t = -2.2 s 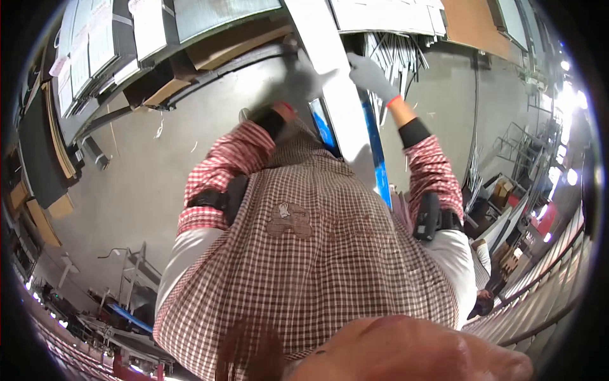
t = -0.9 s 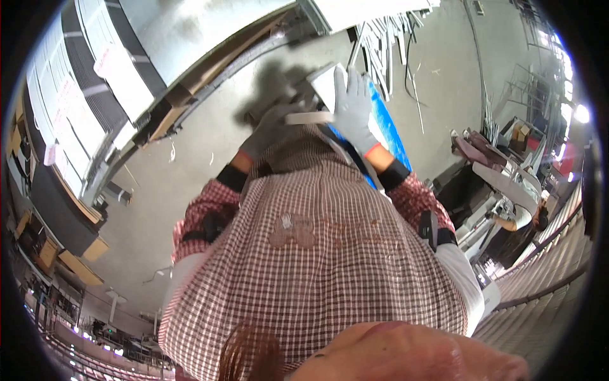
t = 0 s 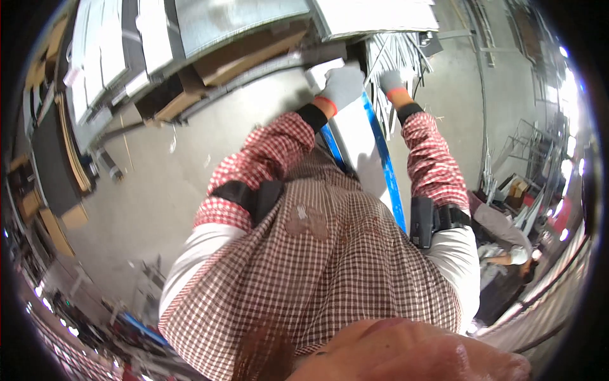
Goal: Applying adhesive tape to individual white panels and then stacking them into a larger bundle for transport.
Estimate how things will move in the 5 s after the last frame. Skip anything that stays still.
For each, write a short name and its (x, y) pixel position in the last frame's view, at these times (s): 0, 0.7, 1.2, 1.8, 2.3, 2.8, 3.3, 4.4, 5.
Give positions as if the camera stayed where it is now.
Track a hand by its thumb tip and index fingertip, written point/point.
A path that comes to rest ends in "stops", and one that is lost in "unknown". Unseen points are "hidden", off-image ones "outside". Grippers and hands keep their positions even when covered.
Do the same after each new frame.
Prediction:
bundle of long white panels: (364, 160) (345, 236) (345, 155) (294, 197) (299, 177) (358, 217) (311, 44) outside outside
roll of white adhesive tape: (400, 75) (341, 235) (296, 183) (326, 189) hidden hidden hidden (388, 97) (380, 98)
left hand: (357, 83)/(351, 85) (315, 199)/(341, 190) (286, 157)/(293, 147) (295, 182)/(299, 155) (308, 178)/(313, 161) (353, 242)/(357, 241) (294, 18)/(311, 17) (329, 7)/(323, 7) (335, 11)/(304, 3)
right hand: (382, 88)/(383, 87) (361, 241)/(361, 226) (294, 184)/(309, 174) (286, 201)/(318, 172) (289, 173)/(313, 141) (427, 250)/(434, 234) (393, 210)/(392, 202) (382, 90)/(384, 89) (372, 99)/(376, 100)

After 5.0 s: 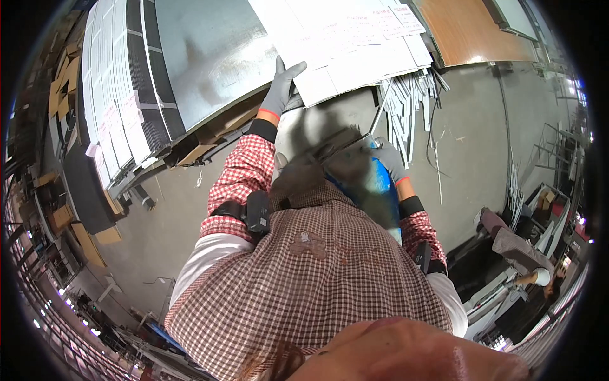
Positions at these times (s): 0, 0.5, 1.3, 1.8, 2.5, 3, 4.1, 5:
bundle of long white panels: (278, 19) (303, 62) (300, 83) (300, 83) (305, 72) (309, 75) (324, 107) (340, 124)
roll of white adhesive tape: (375, 145) (378, 143) (335, 165) (345, 149) (359, 128) hidden (314, 152) hidden
left hand: (306, 66)/(280, 57) (348, 148)/(330, 124) (310, 171)/(310, 149) (321, 148)/(323, 146) (355, 148)/(354, 132) (346, 134)/(341, 120) (310, 160)/(313, 152) (338, 122)/(333, 111)
right hand: (365, 150)/(372, 146) (371, 147)/(379, 141) (374, 154)/(357, 146) (348, 125)/(360, 106) (360, 137)/(362, 126) (368, 120)/(369, 114) (339, 158)/(357, 127) (362, 118)/(361, 111)

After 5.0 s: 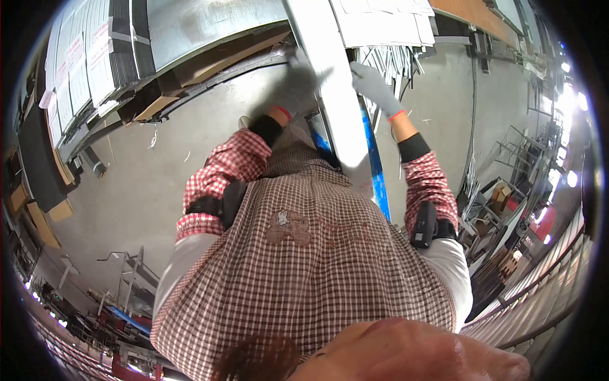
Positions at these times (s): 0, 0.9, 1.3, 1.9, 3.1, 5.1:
bundle of long white panels: (333, 81) (335, 82) (339, 117) (342, 105) (353, 157) (266, 54)
roll of white adhesive tape: hidden hidden (343, 124) (354, 91) hidden (367, 123)
left hand: (329, 79)/(324, 69) (323, 104)/(324, 100) (327, 119)/(333, 108) (349, 105)/(347, 88) (318, 106)/(319, 102) (285, 15)/outside
right hand: (352, 81)/(350, 75) (338, 83)/(339, 77) (320, 116)/(339, 90) (361, 86)/(361, 86) (333, 95)/(331, 93) (374, 114)/(370, 105)

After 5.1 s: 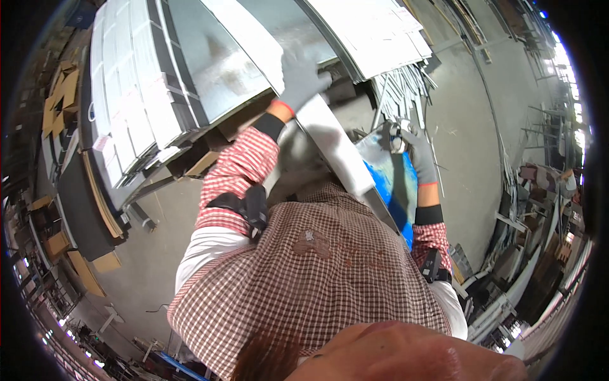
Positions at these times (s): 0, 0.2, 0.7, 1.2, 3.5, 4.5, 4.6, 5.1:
bundle of long white panels: (295, 100) (207, 64) (190, 31) stops
bundle of long white panels: hidden hidden (324, 6) (317, 5) (335, 36) (346, 55) (365, 59) (357, 75)
roll of white adhesive tape: (397, 136) (401, 138) (393, 128) (405, 37) (403, 112) (411, 119) (398, 122) (399, 123)
left hand: (298, 62)/(288, 46) (232, 62)/(224, 52) (310, 53)/(290, 50) (343, 44)/(315, 34) (392, 119)/(389, 111) (386, 126)/(373, 112) (394, 136)/(379, 110) (369, 118)/(365, 114)
right hand: (400, 126)/(395, 119) (398, 133)/(391, 125) (387, 129)/(390, 126) (390, 43)/(388, 41) (411, 117)/(411, 102) (414, 123)/(408, 123) (411, 132)/(394, 126) (378, 106)/(373, 100)

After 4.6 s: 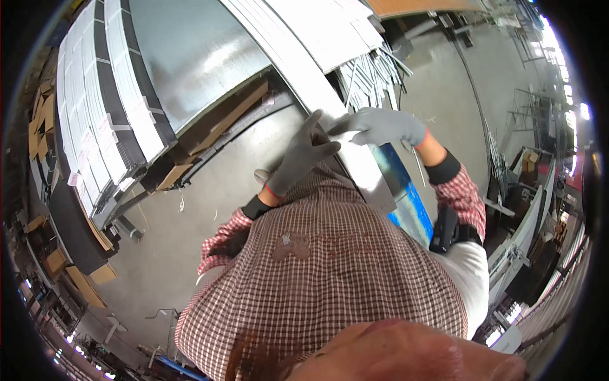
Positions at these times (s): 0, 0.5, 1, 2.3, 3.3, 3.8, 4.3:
bundle of long white panels: (300, 67) (313, 78) (309, 82) (326, 105) (331, 109) (333, 106) (339, 116)
roll of white adhesive tape: (341, 131) (347, 132) (352, 132) (332, 141) (312, 138) (349, 98) hidden
left hand: (337, 148)/(322, 119) (323, 124)/(322, 119) (335, 125)/(336, 119) (323, 148)/(314, 120) (307, 140)/(312, 129) (350, 113)/(339, 96) (323, 110)/(317, 101)
right hand: (355, 143)/(337, 137) (335, 110)/(331, 104) (328, 133)/(339, 100) (342, 139)/(324, 132) (330, 128)/(341, 96) (352, 101)/(347, 91) (342, 90)/(342, 89)

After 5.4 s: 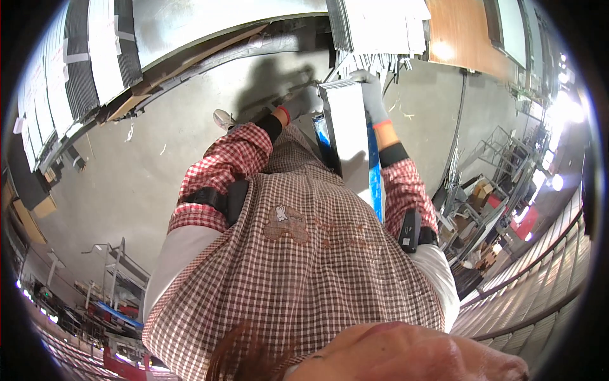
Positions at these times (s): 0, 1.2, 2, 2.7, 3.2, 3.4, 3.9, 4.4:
bundle of long white panels: (352, 157) (357, 160) (152, 16) hidden hidden hidden hidden hidden
roll of white adhesive tape: (360, 76) (395, 91) hidden hidden (391, 62) (372, 106) (425, 5) outside
left hand: (321, 110)/(319, 104) (359, 105)/(354, 97) unknown
right hand: (351, 82)/(350, 76) (374, 87)/(375, 86) (294, 152)/(294, 118) outside (372, 61)/(373, 66) (364, 106)/(369, 105) (407, 11)/outside (383, 9)/(377, 0)

